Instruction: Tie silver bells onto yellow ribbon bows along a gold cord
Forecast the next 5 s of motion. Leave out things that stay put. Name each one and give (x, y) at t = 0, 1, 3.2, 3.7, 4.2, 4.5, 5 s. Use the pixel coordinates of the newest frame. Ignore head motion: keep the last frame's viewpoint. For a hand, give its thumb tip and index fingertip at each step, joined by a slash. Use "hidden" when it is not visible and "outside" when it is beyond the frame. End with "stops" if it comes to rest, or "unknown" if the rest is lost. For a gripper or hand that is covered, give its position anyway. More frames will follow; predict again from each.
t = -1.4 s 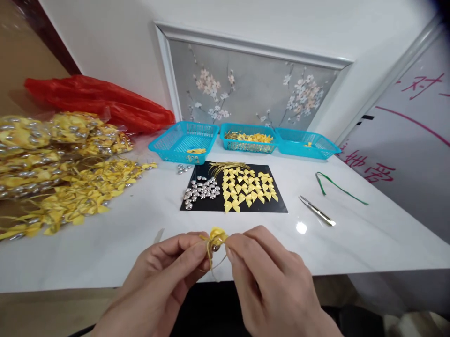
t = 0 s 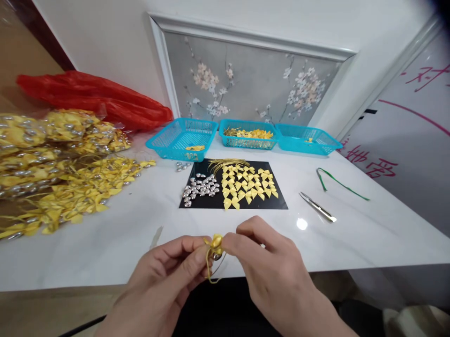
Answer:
yellow ribbon bow with silver bells and gold cord loop: (216, 248) (221, 257) (203, 251) (206, 248) (211, 251) (214, 255) (212, 251)
right hand: (244, 241)/(219, 252) (223, 244)/(232, 265) (222, 253)/(209, 269) (221, 250)/(204, 261) (229, 251)/(213, 262) (240, 244)/(222, 256) (232, 253)/(226, 266)

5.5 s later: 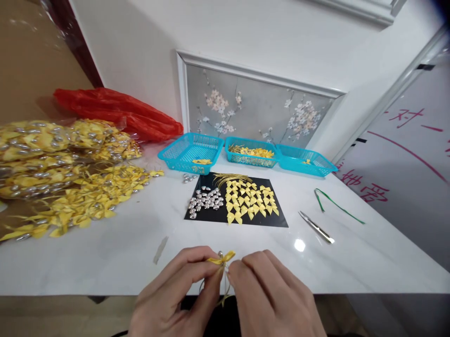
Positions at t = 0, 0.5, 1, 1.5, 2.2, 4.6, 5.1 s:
yellow ribbon bow with silver bells and gold cord loop: (222, 260) (220, 258) (225, 261) (227, 264) (229, 271) (222, 240) (231, 262)
sewing needle with yellow thread: (226, 268) (229, 265) (231, 266) (243, 265) (237, 269) hidden hidden
left hand: (216, 267)/(223, 277) (214, 268)/(217, 277) (219, 264)/(219, 277) (221, 264)/(218, 280) (225, 270)/(223, 284) (218, 247)/(219, 256) (224, 265)/(222, 276)
right hand: (241, 266)/(233, 283) (246, 264)/(237, 282) (249, 264)/(237, 270) (257, 268)/(239, 272) (257, 263)/(239, 270) unknown

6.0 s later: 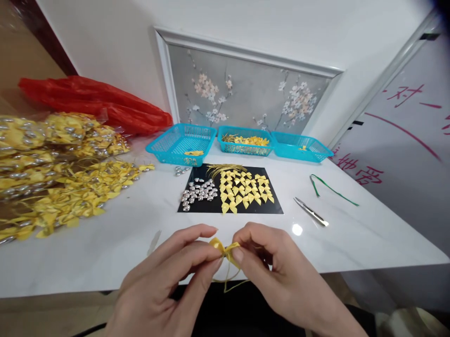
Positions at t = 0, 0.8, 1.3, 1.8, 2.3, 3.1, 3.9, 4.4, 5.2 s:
yellow ribbon bow with silver bells and gold cord loop: (225, 251) (225, 244) (222, 244) (219, 242) (218, 242) (220, 244) (219, 243) (220, 242) (216, 246)
left hand: (211, 257)/(221, 256) (225, 247)/(221, 255) (222, 245)/(210, 242) (219, 239)/(209, 240) (221, 238)/(209, 238) (224, 247)/(209, 239) (214, 252)/(206, 240) (218, 251)/(208, 238) (222, 253)/(210, 241)
right hand: (232, 251)/(234, 265) (228, 241)/(231, 254) (230, 236)/(229, 244) (237, 266)/(219, 283) (249, 258)/(236, 268) (244, 259)/(227, 267) (240, 250)/(225, 260) (242, 251)/(223, 256) (237, 248)/(216, 257)

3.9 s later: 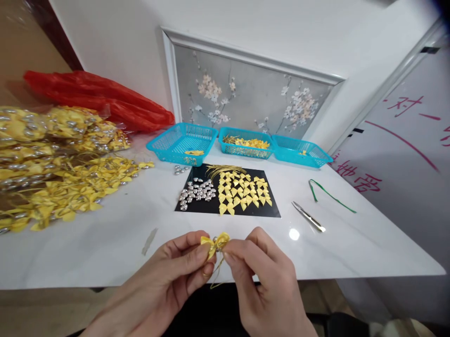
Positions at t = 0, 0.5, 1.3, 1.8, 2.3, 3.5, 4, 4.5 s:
yellow ribbon bow with silver bells and gold cord loop: (215, 244) (215, 243) (212, 247) (210, 250) (208, 252) (192, 245) (171, 235) (178, 253)
sewing needle with yellow thread: (221, 250) (222, 249) (217, 251) (216, 255) (215, 257) hidden hidden hidden
left hand: (209, 253)/(202, 240) (214, 252)/(204, 238) (217, 255)/(206, 241) (215, 265)/(203, 246) (213, 268)/(204, 247) (207, 250)/(194, 237) (172, 238)/(164, 233) (176, 257)/(167, 249)
right hand: (236, 252)/(220, 261) (237, 253)/(218, 257) (232, 250)/(211, 258) (230, 252)/(209, 260) (227, 250)/(211, 258) (206, 251)/(186, 259) unknown

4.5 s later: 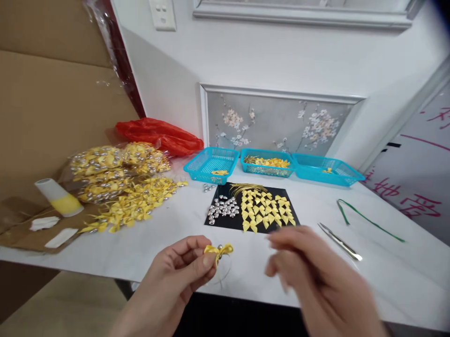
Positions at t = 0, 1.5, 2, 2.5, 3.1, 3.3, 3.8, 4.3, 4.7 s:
yellow ribbon bow with silver bells and gold cord loop: (219, 252) (203, 241) (230, 237) (230, 244) (226, 252) (226, 252) (228, 252) (233, 247) (233, 250)
left hand: (219, 253)/(210, 248) (199, 242)/(200, 244) (230, 239)/(229, 249) (233, 257)/(233, 265) (223, 253)/(224, 265) (223, 252)/(226, 265) (226, 247)/(225, 262) (226, 256)/(235, 267) (228, 249)/(233, 262)

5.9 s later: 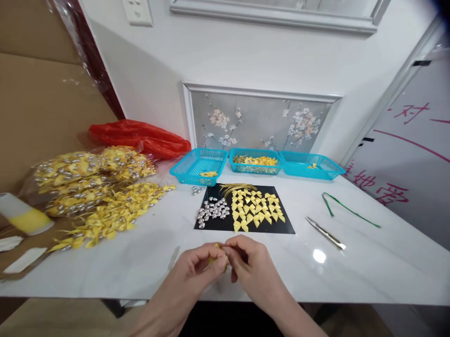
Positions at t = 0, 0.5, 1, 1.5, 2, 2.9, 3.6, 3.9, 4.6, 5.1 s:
yellow ribbon bow with silver bells and gold cord loop: (216, 253) (222, 253) (218, 254) (219, 251) (222, 257) (222, 239) (240, 261) (243, 266) (239, 267) (233, 253)
metal thread snips: (326, 233) (326, 233) (326, 233) (326, 233) (326, 233) (326, 233) (320, 217) (265, 264) (251, 268) (280, 235)
sewing needle with yellow thread: (233, 249) (230, 261) (246, 243) (251, 243) (254, 250) (284, 239) (286, 224) (286, 224) (286, 224) hidden
left hand: (232, 252)/(230, 274) (225, 250)/(226, 263) (213, 247)/(213, 262) (222, 252)/(199, 266) (226, 253)/(224, 248) (219, 241)/(218, 239) (238, 262)/(235, 257) (242, 268)/(241, 261) (241, 268)/(245, 266) (236, 254)/(234, 241)
right hand: (227, 247)/(223, 257) (235, 258)/(230, 268) (253, 242)/(248, 252) (258, 243)/(252, 252) (265, 250)/(256, 261) (292, 241)/(285, 247) (322, 226)/(314, 224) (274, 271)/(261, 255) (261, 267)/(250, 261) (284, 242)/(276, 229)

